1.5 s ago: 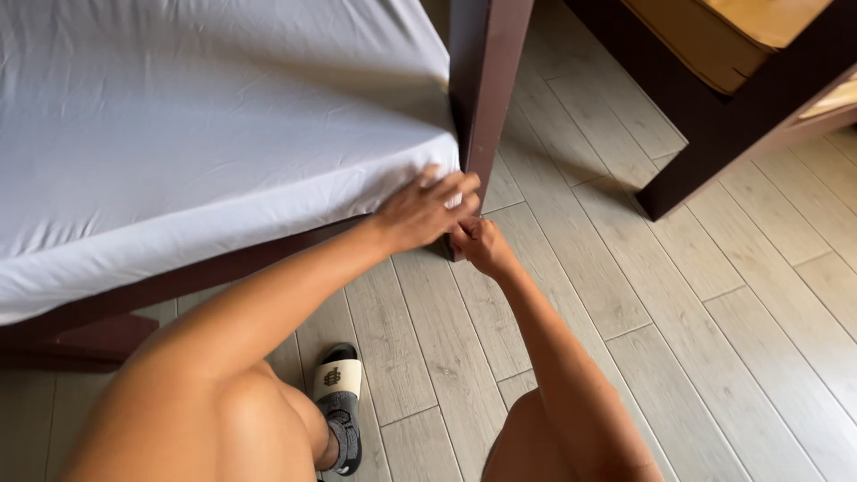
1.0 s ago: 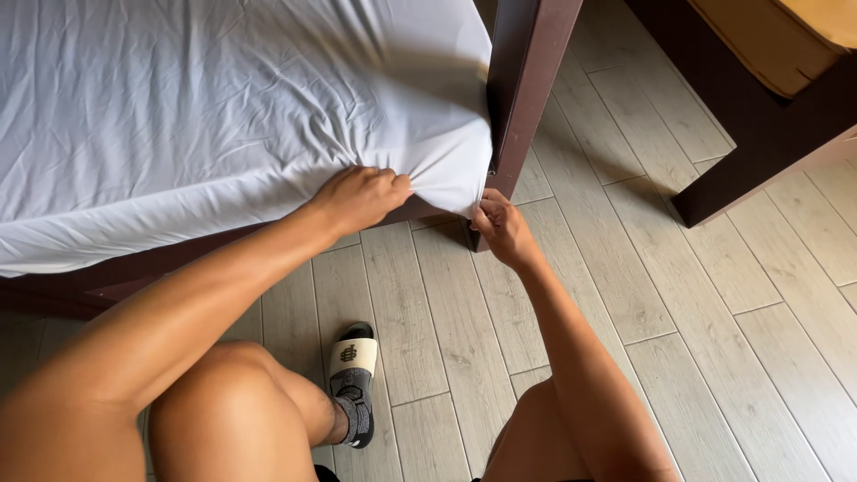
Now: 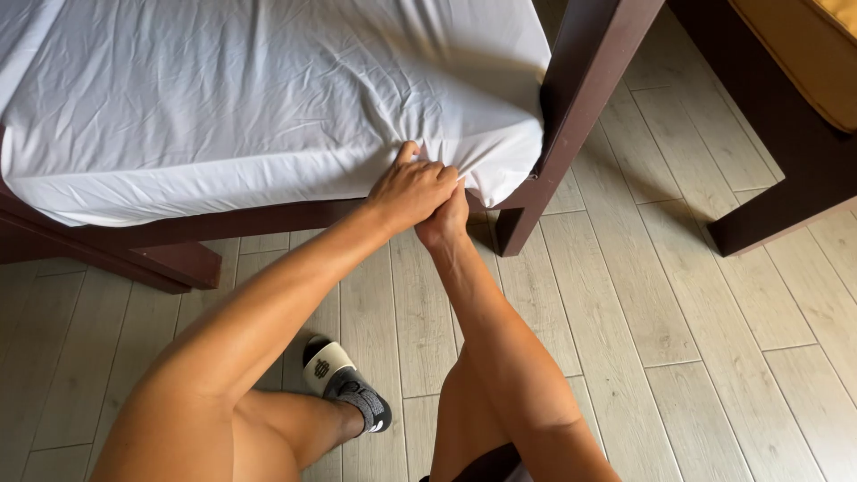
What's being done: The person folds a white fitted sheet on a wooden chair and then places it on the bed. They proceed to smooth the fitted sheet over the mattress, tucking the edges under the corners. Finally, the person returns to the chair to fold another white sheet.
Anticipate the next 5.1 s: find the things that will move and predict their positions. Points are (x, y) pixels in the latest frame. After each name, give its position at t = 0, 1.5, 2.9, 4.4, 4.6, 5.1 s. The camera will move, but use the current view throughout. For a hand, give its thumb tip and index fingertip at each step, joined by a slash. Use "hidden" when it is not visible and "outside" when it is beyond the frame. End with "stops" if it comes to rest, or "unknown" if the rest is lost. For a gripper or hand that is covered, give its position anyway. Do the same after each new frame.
white fitted sheet: (281, 87) (267, 65) (168, 53) (218, 53) (248, 68) (246, 73)
left hand: (442, 179)/(438, 185) (353, 184)/(336, 180) (89, 199)/(61, 202) (36, 184)/(86, 161) (78, 207)/(121, 200) (92, 225)/(115, 225)
right hand: (462, 174)/(431, 166) (369, 186)/(383, 153) (155, 206)/(121, 143) (89, 197)/(36, 165) (108, 195)/(51, 168) (101, 231)/(39, 191)

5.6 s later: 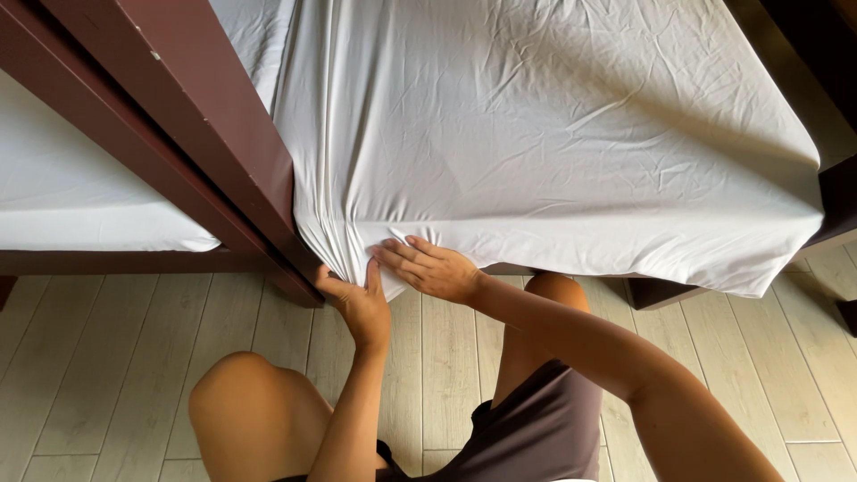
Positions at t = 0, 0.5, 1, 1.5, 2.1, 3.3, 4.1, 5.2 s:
white fitted sheet: (529, 127) (522, 132) (517, 143) (508, 136) (496, 124) (488, 141) (483, 131) (508, 124)
left hand: (371, 263)/(328, 264) (390, 277)/(360, 240) (385, 286)/(390, 277) (402, 297)/(395, 275) (391, 278)/(398, 239) (397, 295)/(384, 279) (415, 279)/(388, 227) (423, 224)/(395, 215)
right hand: (407, 279)/(381, 254) (414, 314)/(403, 285) (452, 317)/(460, 303) (570, 289)/(564, 269) (518, 278)/(532, 248) (535, 293)/(537, 265) (518, 269)/(527, 241) (431, 265)/(453, 227)

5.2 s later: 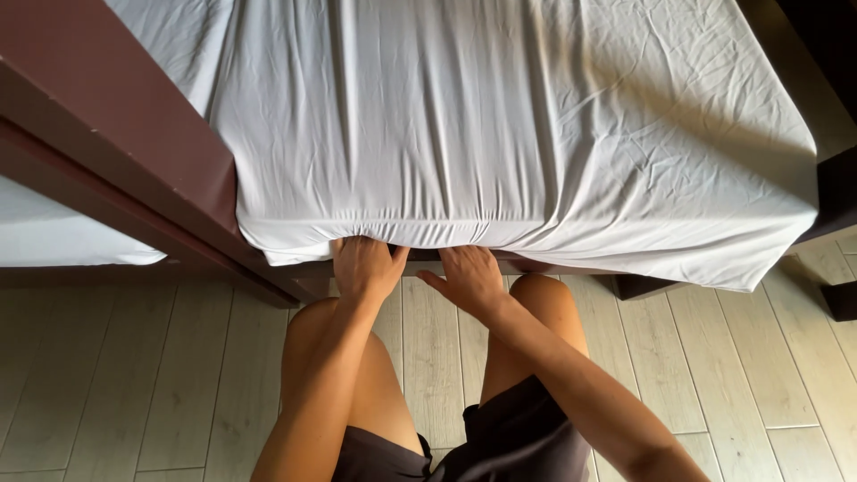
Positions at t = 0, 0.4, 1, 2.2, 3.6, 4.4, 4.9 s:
white fitted sheet: (502, 127) (498, 111) (501, 113) (478, 130) (493, 115) (496, 126) (485, 111)
left hand: (411, 238)/(381, 228) (408, 242)/(380, 234) (404, 245)/(381, 237) (402, 249)/(370, 229) stops
right hand: (421, 283)/(443, 240) (486, 307)/(511, 259) (538, 300)/(551, 269) (606, 263)/(640, 229) (724, 260)/(730, 257) (709, 270)/(753, 263) (680, 279)/(718, 258)

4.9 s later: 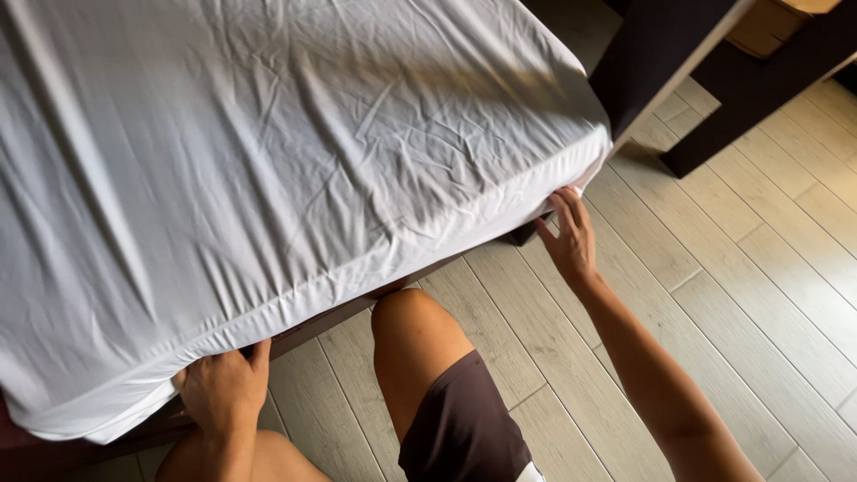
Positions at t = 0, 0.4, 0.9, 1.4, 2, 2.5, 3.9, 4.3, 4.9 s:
white fitted sheet: (274, 154) (277, 166) (261, 165) (253, 164) (251, 165) (259, 168) (269, 168) (274, 157) (282, 164)
left hand: (266, 332)/(226, 335) (265, 332)/(217, 328) (262, 325)/(222, 324) (267, 324)/(225, 320) (265, 324)/(219, 318) (268, 328)/(223, 323) (89, 407)/(109, 384) (86, 379)/(113, 371) (89, 435)/(122, 404)
right hand: (534, 224)/(552, 194) (532, 221)/(540, 183) (528, 243)/(531, 198) (508, 228)/(506, 189) (429, 295)/(430, 251) (436, 274)/(440, 256) (420, 295)/(418, 284) (416, 296)/(411, 285) (436, 292)/(432, 273)

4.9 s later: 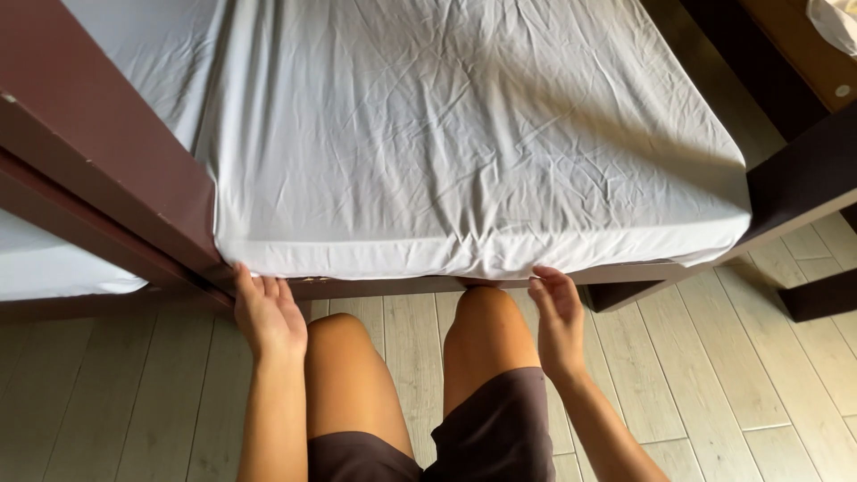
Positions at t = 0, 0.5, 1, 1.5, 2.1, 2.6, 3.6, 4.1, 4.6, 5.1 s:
white fitted sheet: (455, 134) (452, 140) (447, 139) (446, 131) (439, 122) (437, 130) (432, 139) (449, 140) (449, 140) (443, 126)
left hand: (235, 270)/(252, 266) (307, 268)/(321, 265) (309, 231)/(321, 229) (283, 278)/(308, 274) (245, 246)/(260, 240) (229, 250)/(254, 249) (231, 257)/(246, 253) (281, 264)/(258, 240) (232, 286)/(218, 269) (239, 278)/(227, 263)
right hand: (527, 288)/(530, 272) (555, 280)/(542, 272) (550, 243)/(515, 231) (587, 274)/(554, 263) (594, 262)/(559, 251) (584, 271)/(571, 257) (732, 230)/(689, 213) (615, 239)/(625, 217) (365, 309)/(351, 290) (258, 275)/(235, 223)

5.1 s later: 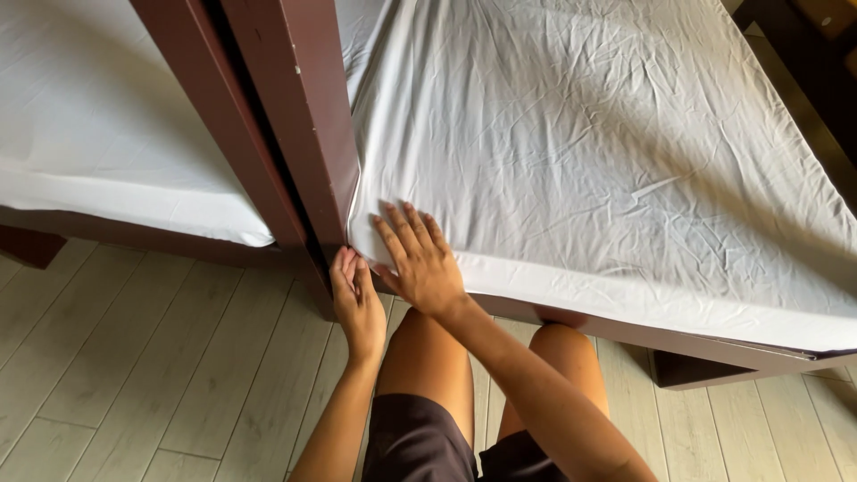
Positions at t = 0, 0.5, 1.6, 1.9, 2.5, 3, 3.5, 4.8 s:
white fitted sheet: (583, 167) (575, 172) (586, 172) (574, 180) (585, 169) (585, 170) (568, 178) (561, 190)
left hand: (358, 263)/(348, 247) (414, 219)/(399, 191) (382, 102)/(352, 131) (398, 105)/(357, 126) (401, 152)/(375, 132) (504, 286)/(514, 243) (494, 310)/(520, 279) (475, 294)/(481, 293)
right hand: (376, 264)/(376, 213) (386, 262)/(385, 217) (507, 236)/(521, 202) (501, 240)/(518, 202) (496, 259)/(514, 219) (552, 312)/(578, 258) (602, 323)/(597, 301) (587, 320)/(590, 309)

